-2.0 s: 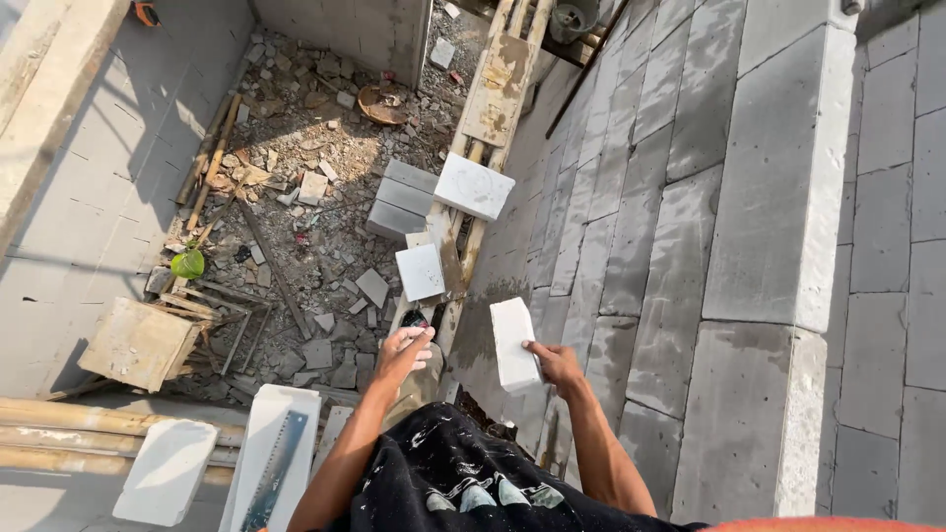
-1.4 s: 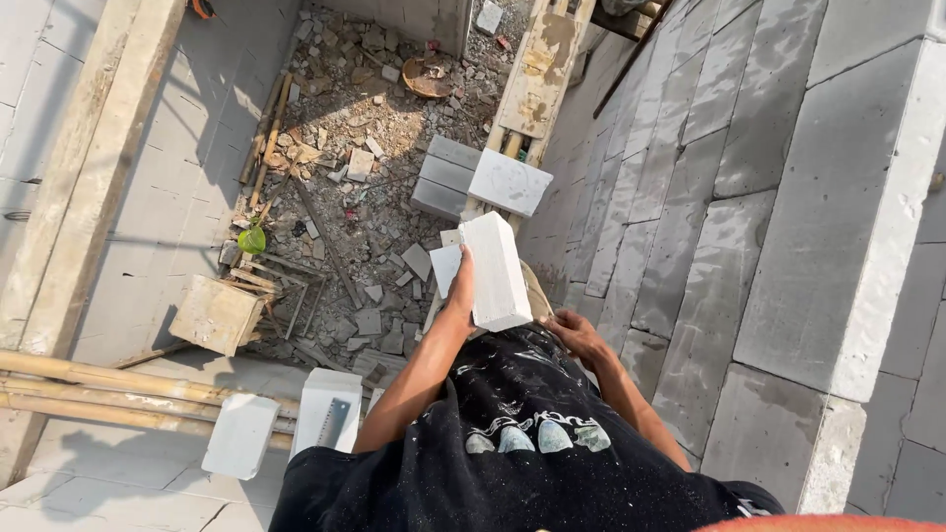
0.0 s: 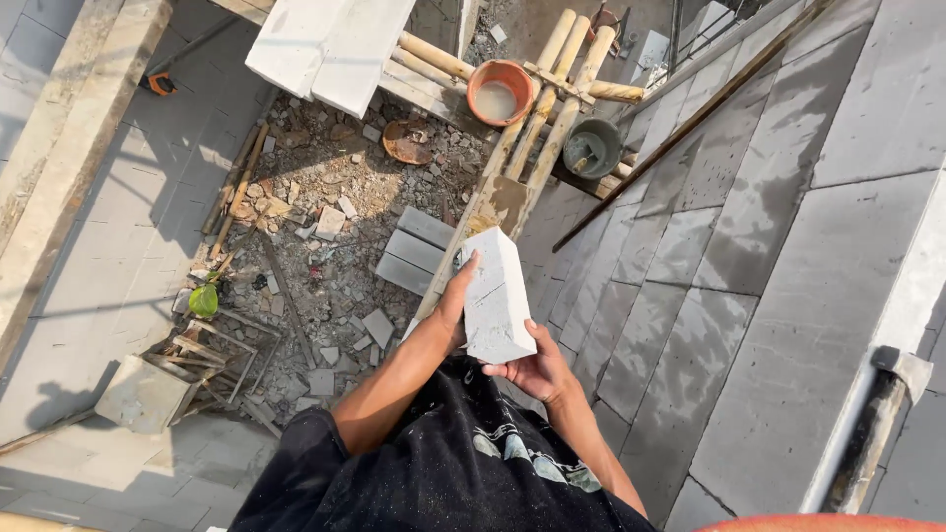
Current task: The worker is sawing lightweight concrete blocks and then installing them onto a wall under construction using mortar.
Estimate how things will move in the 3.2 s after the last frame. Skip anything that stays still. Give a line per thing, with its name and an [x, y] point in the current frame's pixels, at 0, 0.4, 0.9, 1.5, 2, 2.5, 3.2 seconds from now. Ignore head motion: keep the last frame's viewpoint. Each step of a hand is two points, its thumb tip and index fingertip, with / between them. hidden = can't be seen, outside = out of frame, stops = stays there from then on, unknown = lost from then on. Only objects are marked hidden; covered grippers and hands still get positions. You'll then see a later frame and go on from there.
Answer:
small white cut concrete block: [495, 296] [516, 168] [574, 85] outside outside outside [441, 31]
left hand: [476, 251]/[510, 263] [494, 123]/[529, 139] [557, 41]/[586, 63] outside/[656, 3] outside outside outside/[431, 15]
right hand: [533, 319]/[499, 312] [583, 182]/[560, 184] [602, 100]/[586, 104] [684, 28]/[676, 20] [687, 29]/[681, 30] outside [623, 31]/[629, 40]

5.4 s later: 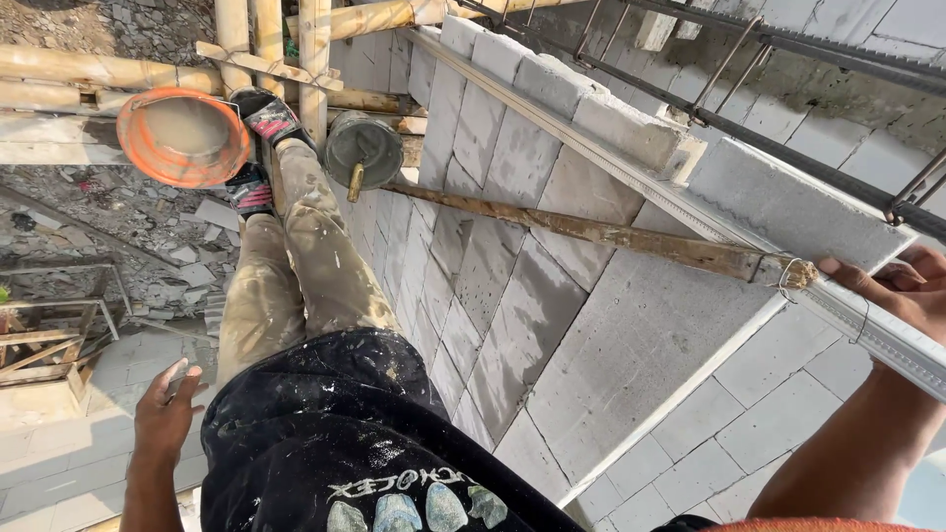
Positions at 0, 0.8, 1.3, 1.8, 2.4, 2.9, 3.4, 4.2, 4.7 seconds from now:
small white cut concrete block: hidden [771, 190] [770, 197] [768, 206] [788, 188] [757, 222] [736, 233] [749, 216] [747, 218]
left hand: [198, 374]/[188, 363] [203, 351]/[192, 342] [210, 337]/[205, 330] [257, 279]/[246, 267] [331, 251]/[321, 234] [510, 187]/[507, 152] [496, 192]/[495, 165] [693, 123]/[694, 127] [687, 129]/[691, 129]

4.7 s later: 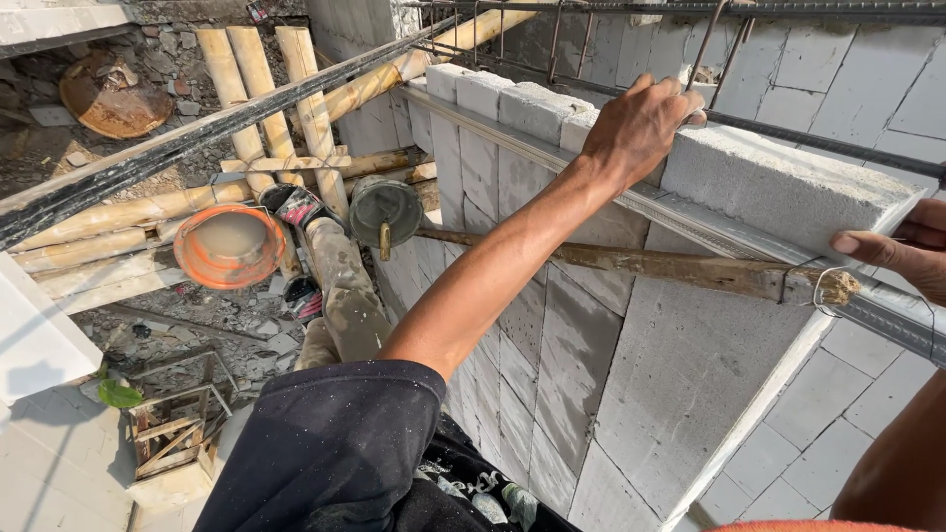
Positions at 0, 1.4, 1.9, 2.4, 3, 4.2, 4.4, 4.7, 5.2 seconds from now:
small white cut concrete block: [788, 188] outside [412, 526] [285, 471] [284, 318] [341, 232] [356, 227] [348, 223] [384, 243]
trowel with wooden handle: [386, 229] [386, 229] [386, 229] [386, 229] [401, 211] [413, 245] [400, 258] [403, 281] [416, 263]
left hand: [687, 111]/[693, 109] [439, 242]/[426, 224] [337, 528]/[331, 462] [275, 472]/[271, 448] [299, 325]/[276, 318] [320, 232]/[324, 230] [337, 231]/[338, 224] [327, 225]/[335, 213] [356, 229]/[378, 220]
right hand: [827, 243]/[857, 220] outside [453, 529]/[434, 498] [393, 424]/[393, 381] [392, 215]/[412, 214] [409, 254]/[404, 257] [386, 265]/[388, 268] [404, 293]/[397, 296] [416, 277]/[413, 268]

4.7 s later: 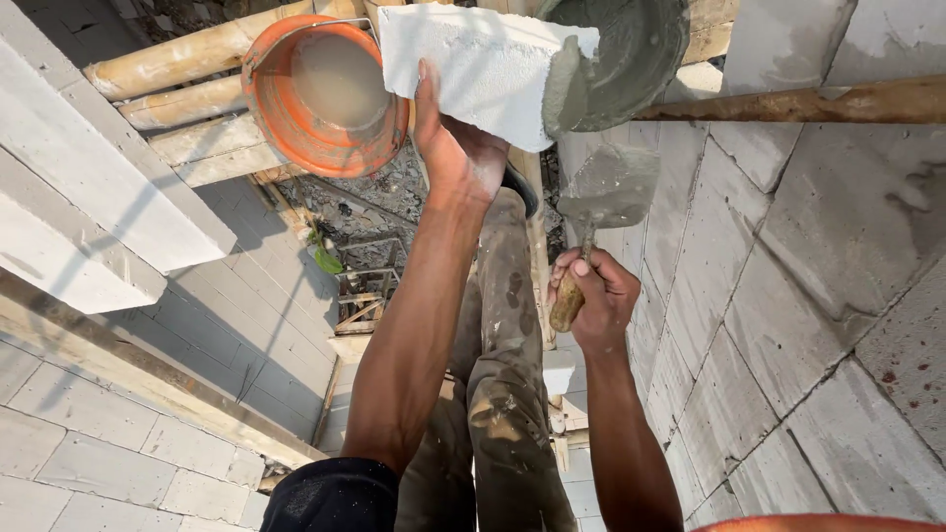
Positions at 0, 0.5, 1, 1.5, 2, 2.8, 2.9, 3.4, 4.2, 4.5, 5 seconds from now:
small white cut concrete block: [480, 71] [557, 124] [502, 149] [481, 157] outside [288, 167] [321, 173] [470, 184] [608, 138] [629, 120] [795, 446]
trowel with wooden handle: [591, 229] [636, 202] [687, 462] outside outside [622, 58] [570, 65] [649, 278] outside [847, 442] hidden
left hand: [423, 70]/[457, 44] [476, 69]/[551, 51] [419, 196]/[508, 113] [445, 285]/[469, 145] outside/[250, 306] [185, 202]/[302, 102] [230, 205]/[330, 127] [401, 238]/[461, 152] [429, 172]/[605, 73] [329, 208]/[598, 24] outside/[649, 200]
right hand: [588, 260]/[571, 264] [634, 235]/[626, 204] [743, 457]/[668, 458] outside outside [599, 91]/[609, 103] [563, 88]/[572, 105] [656, 298]/[645, 301] [747, 476]/[782, 475] [645, 326]/[697, 310] outside

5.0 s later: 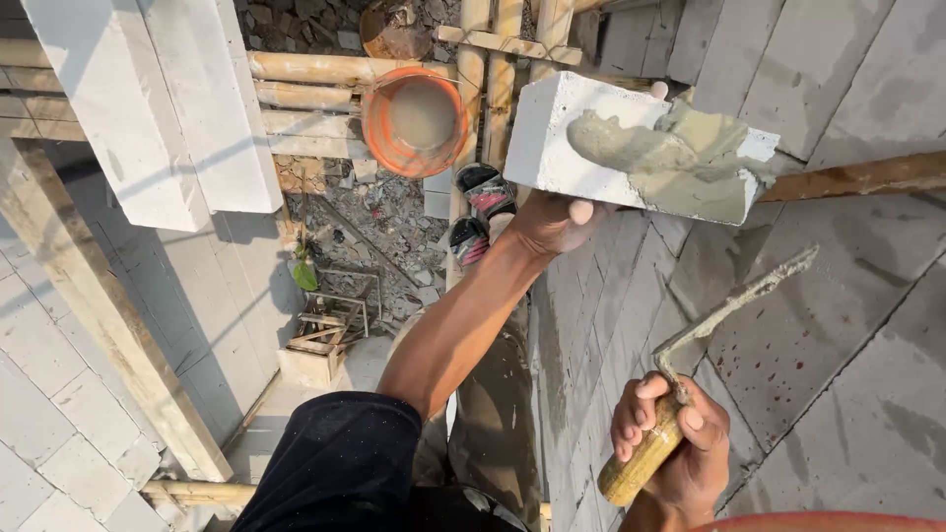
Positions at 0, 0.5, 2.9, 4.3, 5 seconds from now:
small white cut concrete block: [640, 148] [594, 147] hidden hidden hidden
trowel with wooden handle: [673, 362] [634, 397] [582, 132] stops
left hand: [578, 219]/[621, 112] [572, 218]/[551, 75] [358, 342]/[358, 349] unknown
right hand: [694, 409]/[647, 387] [674, 433]/[630, 428] unknown

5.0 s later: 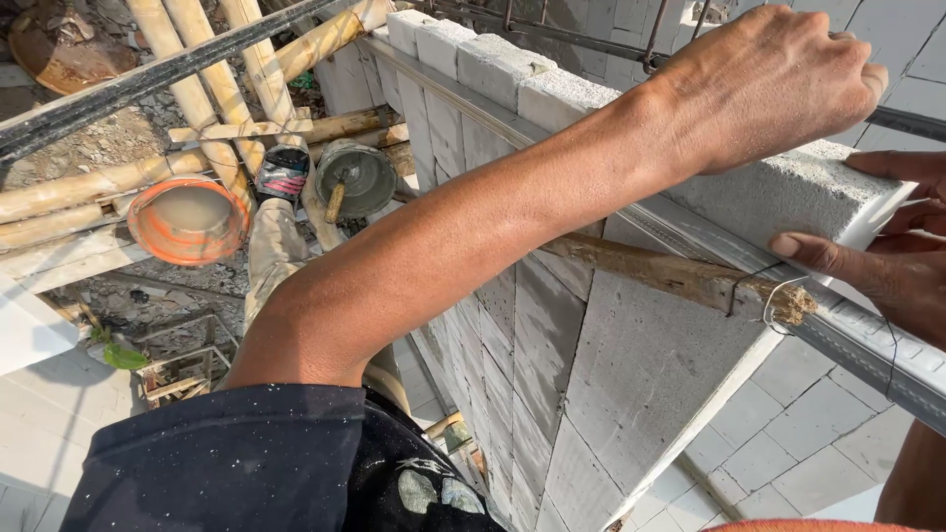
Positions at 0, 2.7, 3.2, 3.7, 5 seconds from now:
small white cut concrete block: [798, 199] hidden [738, 44] [794, 120] [813, 108]

